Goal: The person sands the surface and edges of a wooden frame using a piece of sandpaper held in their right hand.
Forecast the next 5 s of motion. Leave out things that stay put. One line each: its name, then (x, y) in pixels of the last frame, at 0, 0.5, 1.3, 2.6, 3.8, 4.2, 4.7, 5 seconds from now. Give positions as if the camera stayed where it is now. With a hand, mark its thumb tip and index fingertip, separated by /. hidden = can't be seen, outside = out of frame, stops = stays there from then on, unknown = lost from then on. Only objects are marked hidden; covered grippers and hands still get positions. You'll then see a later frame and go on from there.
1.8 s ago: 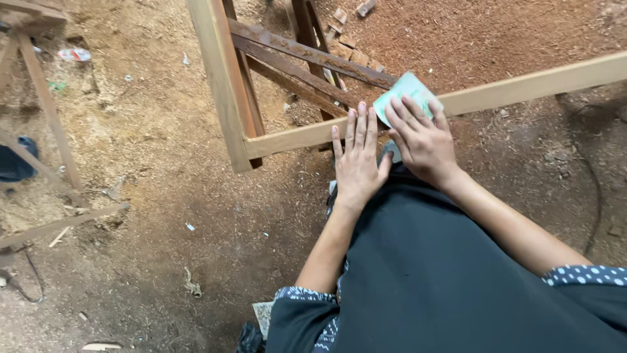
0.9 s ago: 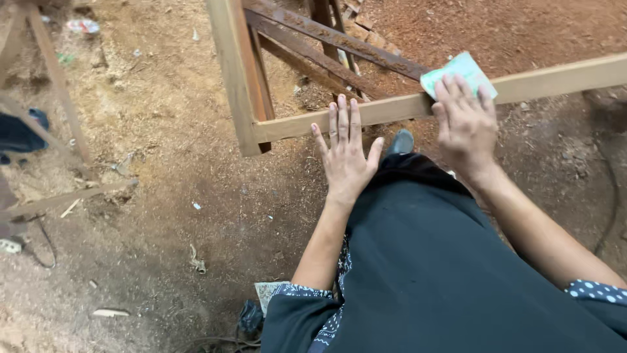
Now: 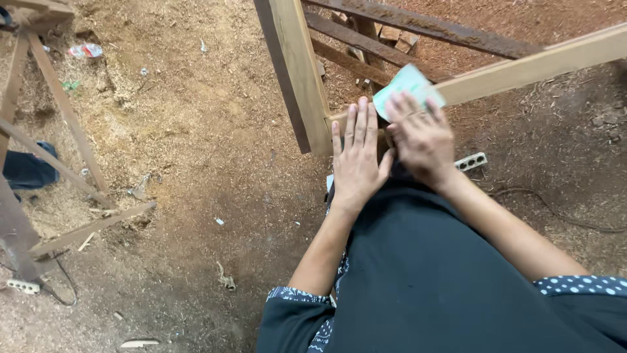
pale green sandpaper: (409, 94) (419, 81) (389, 100) (329, 108) (310, 100) (299, 86) (311, 130) (315, 130)
left hand: (394, 149)/(370, 102) (387, 142)/(357, 99) (328, 166)/(320, 122) (270, 107)/(298, 61) (262, 69)/(310, 37) (242, 59)/(287, 34) (235, 56)/(280, 30) (239, 57)/(282, 29)
right hand: (401, 119)/(397, 101) (402, 110)/(402, 90) (364, 132)/(368, 105) (301, 124)/(314, 105) (280, 98)/(306, 90) (275, 75)/(296, 74) (290, 103)/(312, 108) (289, 104)/(313, 108)

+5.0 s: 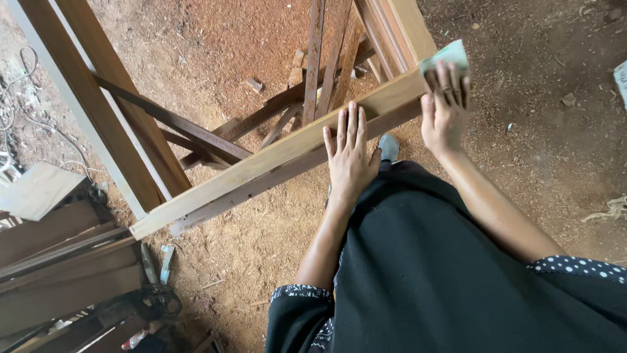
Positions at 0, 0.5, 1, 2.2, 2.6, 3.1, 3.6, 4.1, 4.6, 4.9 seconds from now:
pale green sandpaper: (445, 63) (390, 104) (419, 74) (404, 69) (418, 78) (337, 115) (329, 133) (378, 85) (352, 103) (376, 90)
left hand: (381, 153)/(359, 110) (379, 154)/(356, 111) (368, 158)/(341, 120) (344, 165)/(310, 133) (314, 170)/(276, 136) (314, 181)/(286, 142) stops
right hand: (418, 99)/(420, 74) (387, 129)/(383, 108) (400, 105)/(397, 84) (392, 102)/(391, 77) (394, 100)/(389, 77) (329, 148)/(322, 125) (324, 160)/(317, 143) (373, 112)/(367, 96) (342, 130)/(335, 110) (364, 111)/(361, 88)

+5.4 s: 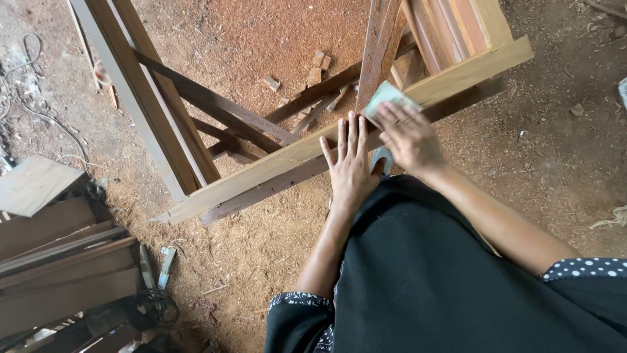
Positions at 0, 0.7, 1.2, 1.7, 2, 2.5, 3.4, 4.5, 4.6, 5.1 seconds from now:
pale green sandpaper: (391, 105) (396, 95) (464, 65) (395, 111) (426, 77) (397, 103) (469, 54) (440, 85) (465, 71) (415, 104)
right hand: (379, 131)/(377, 112) (392, 122)/(388, 105) (440, 88)/(445, 62) (393, 135)/(390, 117) (412, 106)/(407, 81) (391, 127)/(384, 117) (439, 87)/(439, 65) (425, 115)/(424, 93) (449, 99)/(447, 76) (430, 113)/(428, 88)

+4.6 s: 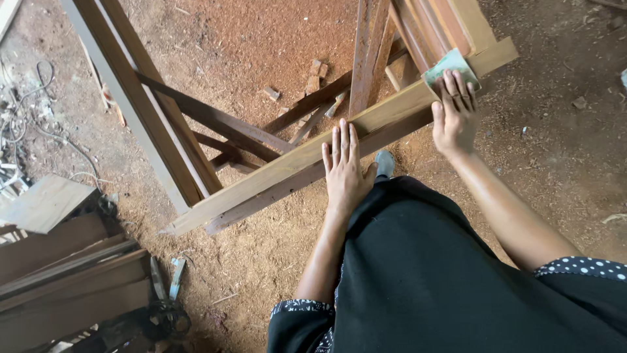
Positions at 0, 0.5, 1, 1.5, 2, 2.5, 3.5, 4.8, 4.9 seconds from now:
pale green sandpaper: (451, 75) (404, 109) (425, 74) (398, 94) (464, 50) (479, 50) (464, 53) (460, 68) (480, 43)
left hand: (376, 166)/(348, 127) (374, 168)/(345, 127) (370, 165)/(348, 126) (371, 166)/(348, 126) (394, 153)/(374, 111) (427, 139)/(407, 96) (372, 168)/(347, 130) (436, 132)/(416, 90) (428, 133)/(401, 96)
right hand: (438, 102)/(435, 80) (420, 117)/(417, 93) (409, 105)/(404, 87) (395, 118)/(390, 100) (453, 76)/(449, 57) (457, 92)/(454, 68) (450, 80)/(452, 57) (452, 99)/(447, 77) (474, 73)/(464, 58)

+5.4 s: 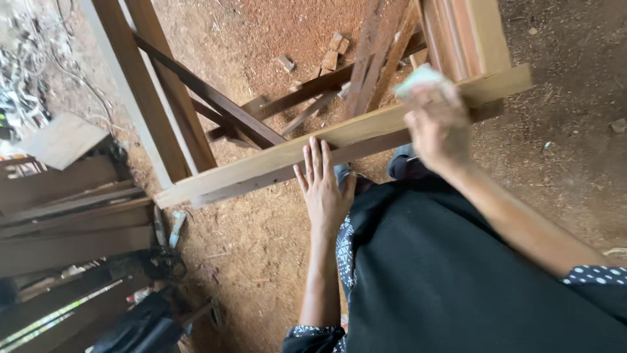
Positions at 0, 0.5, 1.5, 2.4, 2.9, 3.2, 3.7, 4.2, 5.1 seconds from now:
pale green sandpaper: (425, 86) (316, 128) (347, 120) (319, 132) (377, 115) (358, 124) (342, 124) (326, 140) (334, 131)
left hand: (353, 173)/(320, 142) (318, 179)/(290, 142) (309, 178)/(281, 143) (307, 179)/(282, 143) (310, 178)/(286, 144) (312, 178)/(286, 143) stops
right hand: (409, 114)/(408, 98) (313, 144)/(308, 131) (325, 137)/(325, 123) (314, 159)/(311, 142) (365, 134)/(369, 113) (349, 153)/(348, 132) (332, 151)/(331, 130) (317, 168)/(315, 147) (326, 160)/(325, 138)

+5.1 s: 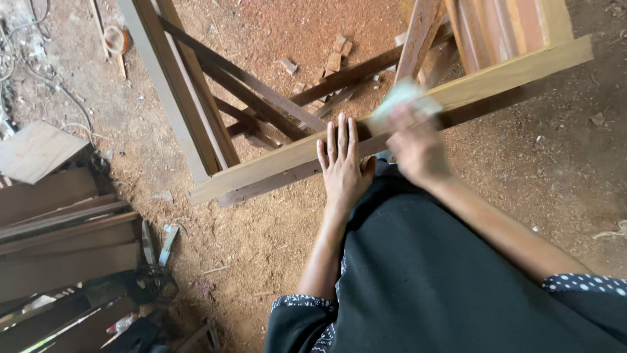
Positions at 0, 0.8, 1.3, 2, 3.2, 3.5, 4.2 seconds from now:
pale green sandpaper: (405, 104) (416, 108) (487, 79) (382, 126) (364, 114) (352, 131) (356, 127)
left hand: (372, 159)/(348, 119) (369, 160)/(345, 120) (370, 157)/(345, 120) (371, 158)/(345, 119) (326, 181)/(299, 147) (318, 183)/(290, 148) (317, 181)/(291, 149)
right hand: (393, 136)/(394, 112) (407, 139)/(404, 119) (462, 111)/(464, 85) (385, 147)/(376, 131) (356, 150)/(353, 136) (346, 155)/(344, 135) (354, 149)/(344, 130)

